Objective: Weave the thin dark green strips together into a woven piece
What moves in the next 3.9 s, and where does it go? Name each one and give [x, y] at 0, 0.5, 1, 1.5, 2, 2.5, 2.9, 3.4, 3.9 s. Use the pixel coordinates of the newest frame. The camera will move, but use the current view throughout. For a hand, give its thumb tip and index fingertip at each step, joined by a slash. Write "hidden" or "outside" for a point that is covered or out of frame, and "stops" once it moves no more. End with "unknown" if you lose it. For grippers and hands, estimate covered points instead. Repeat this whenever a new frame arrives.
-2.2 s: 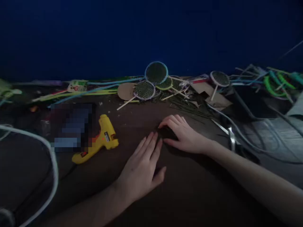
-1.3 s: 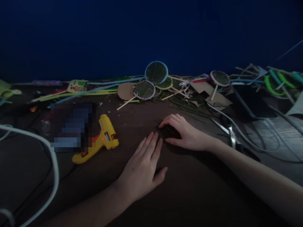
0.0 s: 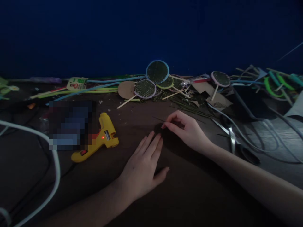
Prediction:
right hand: [166, 125]/[168, 124] [164, 127]/[166, 130] [164, 128]/[163, 131] [165, 128]/[165, 127] [166, 130]/[166, 126] [166, 132]/[166, 125] [166, 131]/[166, 127] [165, 132]/[166, 124] [165, 134]/[165, 125]

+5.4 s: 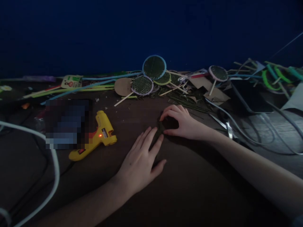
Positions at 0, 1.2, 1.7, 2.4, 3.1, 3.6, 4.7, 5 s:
right hand: [165, 131]/[162, 123] [162, 132]/[161, 131] stops

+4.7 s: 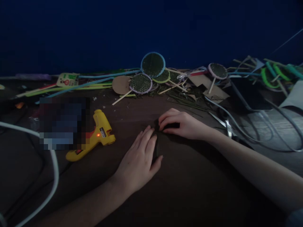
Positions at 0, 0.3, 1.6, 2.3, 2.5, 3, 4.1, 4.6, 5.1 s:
right hand: [164, 131]/[161, 132] [164, 131]/[161, 130] [164, 129]/[158, 130] [164, 129]/[158, 130] [164, 127]/[160, 127] [160, 124]/[160, 123] [159, 124]/[158, 123] stops

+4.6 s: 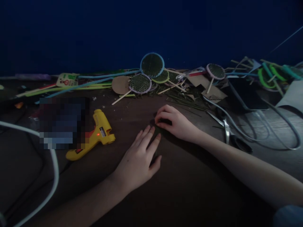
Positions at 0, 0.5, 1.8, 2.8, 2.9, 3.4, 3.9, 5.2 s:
thin dark green strip: hidden hidden hidden [190, 104] [190, 105] [191, 101] [184, 108] [175, 128]
right hand: [158, 123]/[156, 124] [159, 122]/[157, 124] [188, 105]/[184, 102] [190, 106]/[191, 105] [190, 107]/[192, 104] [191, 99]/[192, 96] [185, 107]/[182, 99] [177, 130]/[177, 129]

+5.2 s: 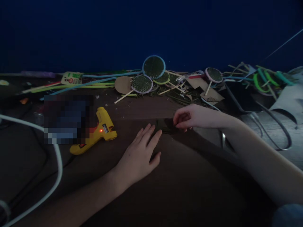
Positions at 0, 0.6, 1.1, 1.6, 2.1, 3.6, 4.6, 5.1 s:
thin dark green strip: [175, 127] [173, 129] [172, 127] [176, 128] [173, 133] [171, 133] [169, 133] [167, 132]
right hand: [176, 128]/[176, 127] [174, 130]/[174, 128] [172, 127]/[173, 127] [179, 127]/[176, 126] [178, 127]/[179, 128] [173, 132]/[171, 129] [171, 126]/[164, 127] [166, 122]/[167, 115]

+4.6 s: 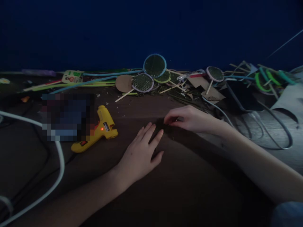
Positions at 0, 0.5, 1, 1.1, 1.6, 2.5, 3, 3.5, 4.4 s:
thin dark green strip: [169, 131] [168, 131] [166, 133] [166, 133] [164, 133] [164, 134] [162, 134] [164, 134] [165, 135]
left hand: [160, 150]/[163, 132] [160, 150]/[163, 131] [160, 150]/[163, 131] [160, 150]/[163, 131] [160, 150]/[160, 129] [162, 151]/[159, 129] [162, 150]/[160, 130] [147, 131]/[156, 120] [155, 123]/[159, 121]
right hand: [172, 125]/[165, 125] [167, 120]/[168, 113] [164, 121]/[166, 114] [165, 119]/[166, 114] [165, 121]/[164, 115] [169, 130]/[164, 131] [168, 130]/[161, 128] [169, 129]/[161, 129] [175, 123]/[168, 119]

